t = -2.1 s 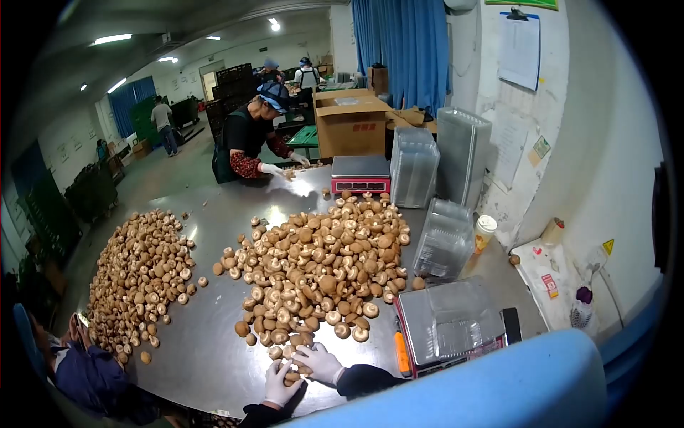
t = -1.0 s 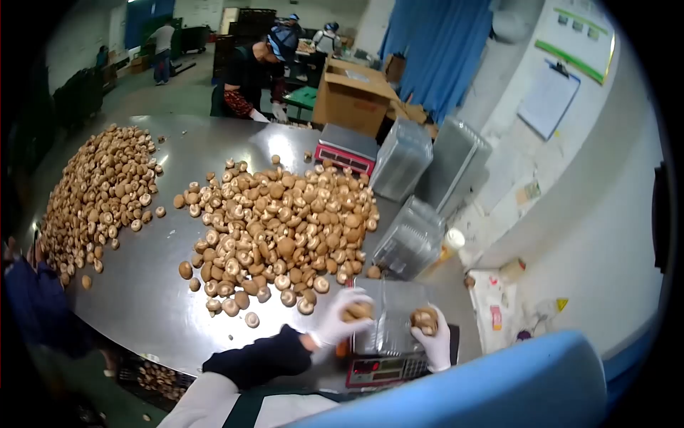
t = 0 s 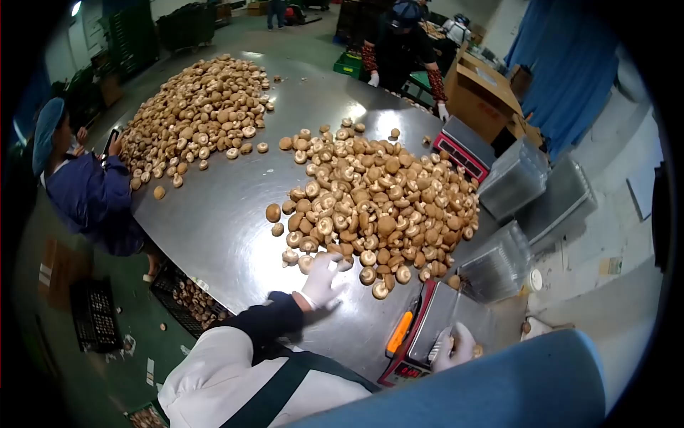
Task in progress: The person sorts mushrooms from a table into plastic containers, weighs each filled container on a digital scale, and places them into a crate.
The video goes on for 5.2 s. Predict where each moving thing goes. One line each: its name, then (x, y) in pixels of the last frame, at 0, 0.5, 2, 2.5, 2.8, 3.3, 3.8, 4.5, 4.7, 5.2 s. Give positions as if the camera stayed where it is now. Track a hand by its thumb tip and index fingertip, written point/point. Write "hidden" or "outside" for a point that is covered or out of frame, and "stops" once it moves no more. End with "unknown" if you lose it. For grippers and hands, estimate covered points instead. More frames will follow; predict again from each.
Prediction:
clear plastic clamshell container: (462, 330) (462, 330) (462, 330) (463, 341) (455, 343) (442, 357) (428, 397) outside outside outside
left hand: (346, 286)/(348, 265) (306, 271)/(307, 252) (438, 326)/(452, 301) (436, 357)/(430, 351) (425, 337)/(421, 337) (404, 351)/(414, 340) (392, 390)/(415, 381) (397, 401)/(414, 396) (405, 396)/(419, 390) (359, 323)/(367, 312)
right hand: (446, 342)/(456, 328) (349, 276)/(361, 262) (499, 385)/(509, 375) (500, 334)/(501, 324) (461, 376)/(472, 364) (437, 388)/(444, 388) (425, 423)/(451, 411) outside outside (521, 350)/(532, 345)

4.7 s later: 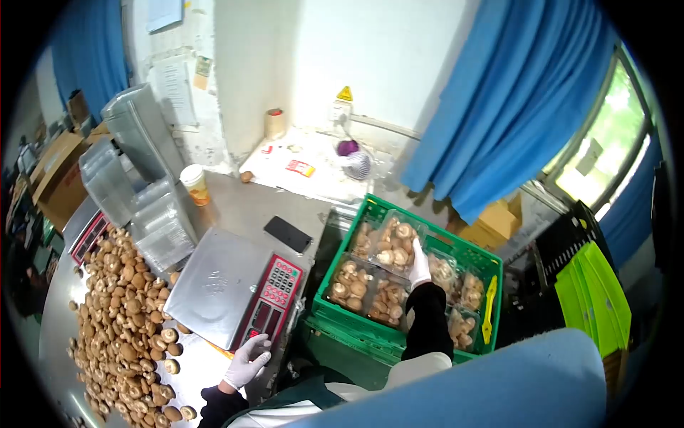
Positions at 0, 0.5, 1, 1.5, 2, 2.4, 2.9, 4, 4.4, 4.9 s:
clear plastic clamshell container: (397, 243) (371, 236) hidden hidden hidden hidden hidden hidden hidden hidden
clear plastic clamshell container: hidden hidden (163, 224) (161, 191) (212, 270) stops
left hand: (269, 356)/(265, 337) (208, 392)/(199, 381) (204, 422)/(196, 417) (194, 423)/(190, 419) outside/(139, 427) (163, 423)/(143, 421) outside/(140, 427) outside outside outside/(148, 421)
right hand: (416, 240)/(410, 238) (220, 224)/(217, 208) (152, 236)/(158, 235) (175, 225)/(170, 223) (235, 312)/(221, 308) (194, 414)/(163, 393) (166, 414)/(138, 387) (188, 425)/(154, 403) (188, 425)/(154, 403) outside/(147, 407)

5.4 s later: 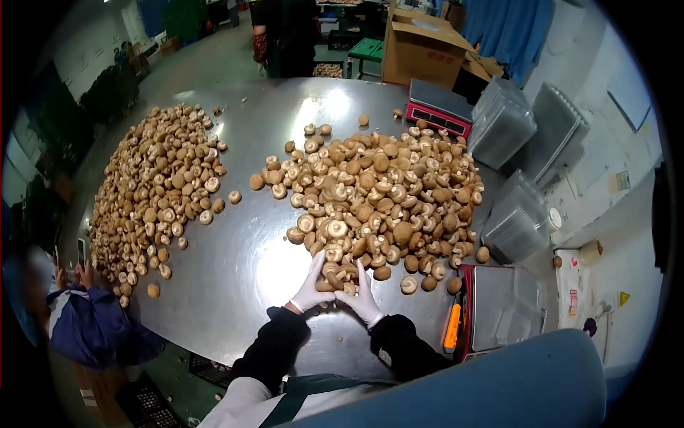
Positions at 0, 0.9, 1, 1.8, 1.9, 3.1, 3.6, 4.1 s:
double handful of brown mushrooms: (339, 277) (525, 318) (536, 323) (520, 319) stops
brown mushroom: hidden (382, 345) (382, 345) (382, 345) (382, 345) (316, 295) (493, 318) (504, 326)
brown mushroom: hidden (448, 342) (448, 342) (448, 342) (448, 342) (433, 310) (501, 376) (461, 373)
left hand: (337, 297)/(323, 251) (530, 328)/(535, 305) (544, 328)/(545, 306) (483, 314)/(483, 293) (387, 291)/(382, 275) (321, 297)/(313, 288) (494, 326)/(504, 312) (483, 327)/(489, 309)
right hand: (335, 292)/(357, 260) (532, 323)/(539, 309) (548, 322)/(550, 311) (549, 326)/(555, 314) (552, 325)/(558, 314) (416, 306)/(420, 291) (478, 376)/(481, 359) (439, 371)/(437, 356)

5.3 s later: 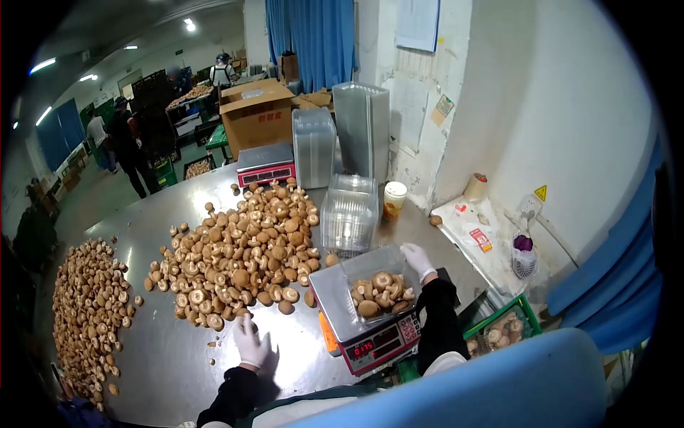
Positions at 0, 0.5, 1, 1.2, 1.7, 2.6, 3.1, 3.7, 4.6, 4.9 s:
clear plastic clamshell container: (378, 286) (369, 298) (359, 320) (353, 332) (390, 353) (505, 335) hidden hidden hidden hidden
clear plastic clamshell container: hidden hidden hidden hidden hidden hidden (342, 215) (366, 182) (332, 280) (332, 280)
double handful of brown mushrooms: (381, 294) (369, 298) (360, 320) (354, 332) (389, 355) (505, 335) hidden hidden hidden hidden
left hand: (268, 335)/(248, 315) (335, 315)/(344, 317) (326, 341)/(321, 335) (325, 354)/(322, 315) (369, 387)/(377, 364) (322, 366)/(324, 355) (281, 369)/(277, 361) (287, 372)/(284, 365) (301, 378)/(302, 366) (258, 365)/(256, 354)
right hand: (399, 246)/(398, 243) (403, 292)/(402, 281) (389, 342)/(393, 333) (392, 346)/(394, 340) (412, 371)/(419, 340) (529, 334)/(546, 326) (350, 218)/(352, 210) (360, 216)/(361, 218) (317, 289)/(317, 283) (286, 336)/(283, 329)

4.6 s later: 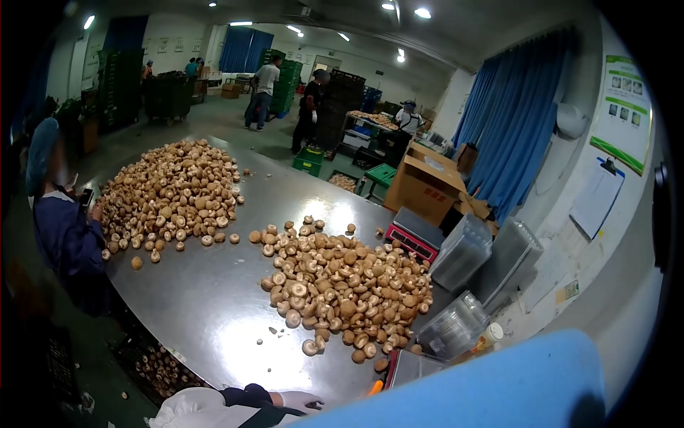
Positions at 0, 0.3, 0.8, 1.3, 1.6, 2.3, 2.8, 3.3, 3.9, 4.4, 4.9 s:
double handful of brown mushrooms: hidden hidden hidden (306, 331) (304, 336) (297, 333) (299, 332) (300, 326) (339, 335) (454, 393) (469, 407)
left hand: (319, 412)/(323, 404) (308, 382)/(310, 371) (299, 293)/(293, 273) (297, 346)/(299, 327) (286, 353)/(276, 318) (282, 345)/(292, 319) (287, 338)/(298, 313) (289, 337)/(304, 312) (333, 340)/(346, 319) (446, 398)/(458, 377) (462, 412)/(469, 395)
right hand: (414, 367)/(418, 363) (356, 380)/(358, 374) (306, 313)/(320, 296) (298, 348)/(305, 334) (301, 358)/(327, 335) (291, 356)/(305, 331) (293, 346)/(307, 323) (294, 341)/(309, 315) (334, 350)/(353, 323) (450, 409)/(470, 383) (470, 418)/(475, 398)

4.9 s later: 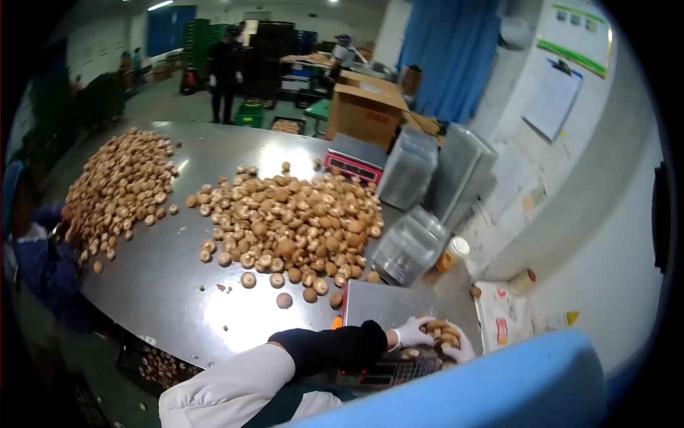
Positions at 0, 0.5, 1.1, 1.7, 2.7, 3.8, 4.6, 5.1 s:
clear plastic clamshell container: (408, 320) (408, 320) (408, 320) (408, 320) (391, 324) (389, 318) stops
double handful of brown mushrooms: (440, 336) (388, 309) (408, 314) (394, 319) (386, 331) stops
round brown mushroom: (284, 301) (284, 301) (284, 301) (284, 301) (284, 301) (285, 298) (286, 298) (306, 300)
left hand: (432, 343)/(438, 322) (381, 313)/(395, 296) (400, 323)/(404, 300) (402, 301)/(400, 282) (351, 318)/(359, 299) (280, 307)/(280, 295) (276, 309)/(276, 294) (301, 297)/(309, 292)
right hand: (441, 350)/(444, 326) (388, 321)/(398, 300) (410, 315)/(410, 302) (406, 320)/(418, 293) (424, 344)/(427, 338) (405, 313)/(408, 310) (428, 346)/(429, 341) (430, 350)/(431, 345)

